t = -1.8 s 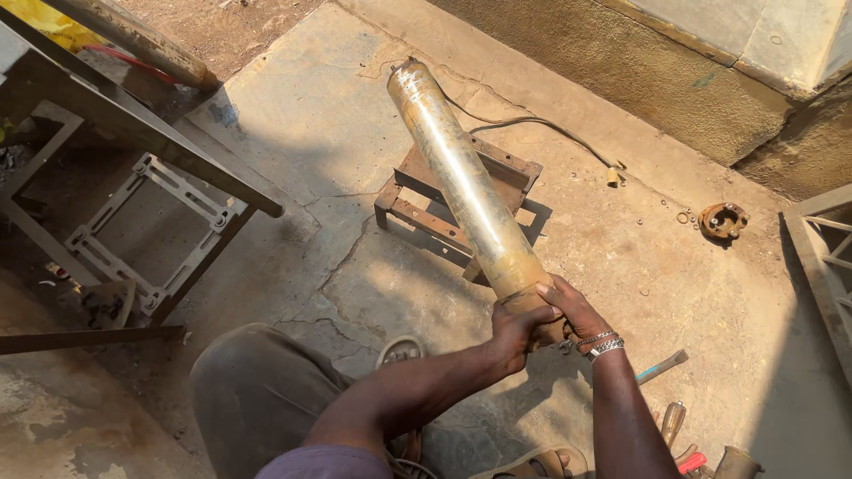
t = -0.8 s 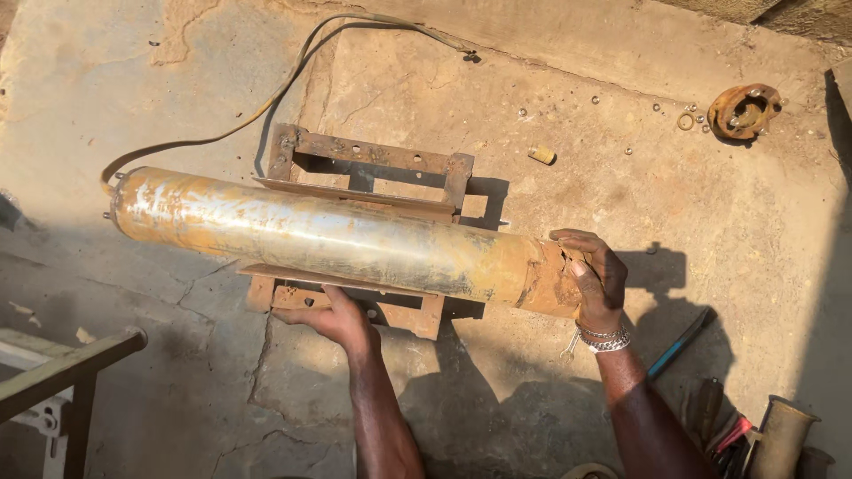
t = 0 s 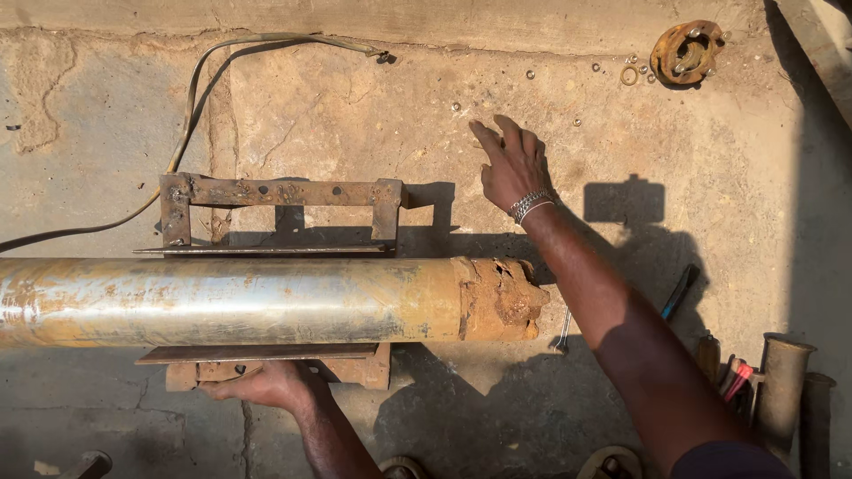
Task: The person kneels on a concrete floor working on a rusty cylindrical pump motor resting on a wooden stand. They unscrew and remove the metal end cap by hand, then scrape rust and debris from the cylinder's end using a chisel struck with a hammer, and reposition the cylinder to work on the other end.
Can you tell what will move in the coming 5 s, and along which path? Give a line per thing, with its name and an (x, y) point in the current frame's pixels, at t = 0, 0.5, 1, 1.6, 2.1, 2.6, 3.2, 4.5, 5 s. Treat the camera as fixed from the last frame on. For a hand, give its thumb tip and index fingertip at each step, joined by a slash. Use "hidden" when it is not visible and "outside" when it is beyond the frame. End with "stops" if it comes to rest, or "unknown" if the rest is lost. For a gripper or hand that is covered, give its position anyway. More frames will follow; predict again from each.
rusty steel cylindrical pump motor: (260, 301) (260, 301) (260, 301) (260, 301) (248, 271) (260, 282) (268, 269) (272, 266) (275, 263)
rusty brown cradle stand: (282, 279) (282, 276) (289, 256) (285, 272) stops
small brass-coloured sleeve: (571, 97) (591, 72) stops
blue steel chisel: (676, 298) (676, 298) (676, 298) (676, 298) (676, 298) (646, 300) (773, 339) (615, 233) (628, 214)
left hand: (239, 347)/(203, 370) (234, 346)/(196, 361) (251, 313)/(209, 352) (340, 262)/(266, 279) (431, 276)/(439, 199) (432, 277)/(434, 220) (433, 269)/(439, 200) (436, 242)/(444, 197) (435, 258)/(440, 206)
right hand: (490, 171)/(482, 130) (595, 77)/(591, 67) (551, 209)/(524, 192) (530, 270)/(527, 237) (633, 321)/(657, 285) (638, 282)/(620, 269) (643, 253)/(682, 200) (518, 186)/(554, 169) (513, 158)/(543, 144)

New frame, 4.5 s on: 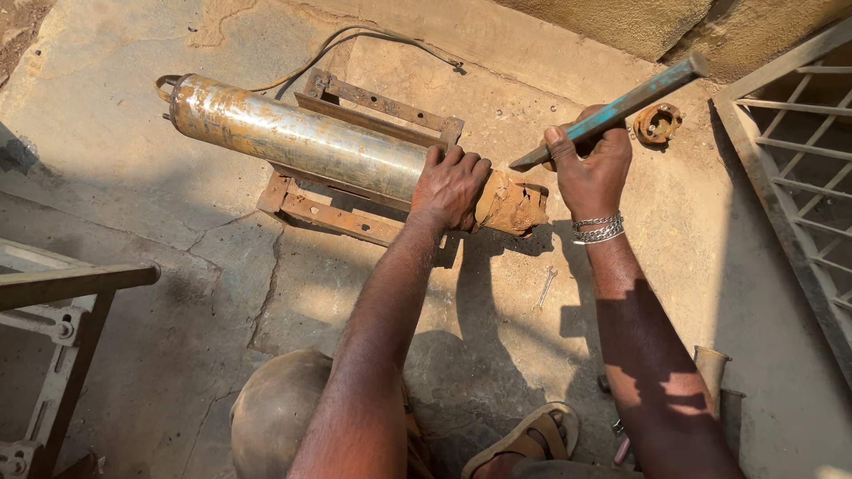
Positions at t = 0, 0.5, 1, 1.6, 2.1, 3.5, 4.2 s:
blue steel chisel: (608, 114) (619, 102) (571, 92) (549, 99) (582, 57) (544, 150) (630, 149)
left hand: (463, 198)/(479, 161) (458, 213)/(474, 169) (460, 219)/(471, 170) (455, 225)/(472, 173) (457, 228)/(471, 177) (498, 182)/(493, 193) (490, 193)/(469, 176)
right hand: (545, 132)/(570, 126) (547, 110)/(566, 108) (531, 110)/(549, 103) (516, 105)/(534, 91) (536, 84)/(548, 78) (504, 164)/(507, 164) (576, 148)/(578, 148)

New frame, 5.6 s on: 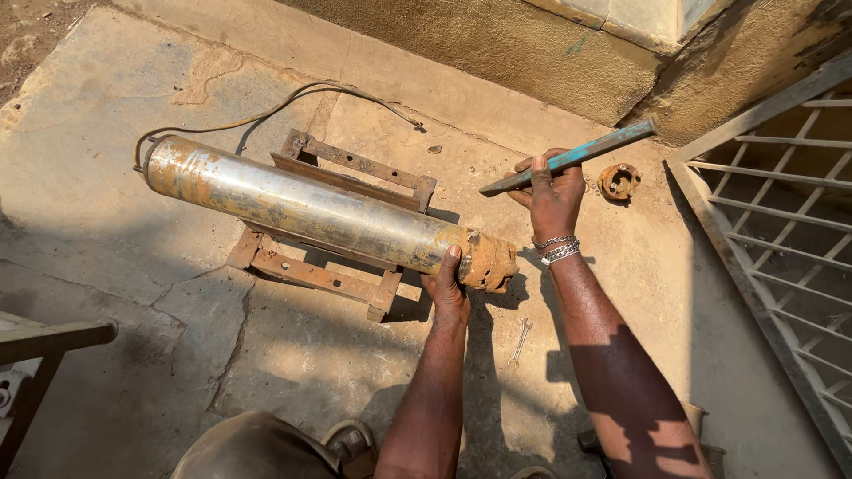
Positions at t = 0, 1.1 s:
blue steel chisel: (568, 158) (630, 404)
left hand: (452, 235)/(426, 222) (463, 230)/(406, 250)
right hand: (539, 158)/(544, 158) (622, 413)/(616, 392)

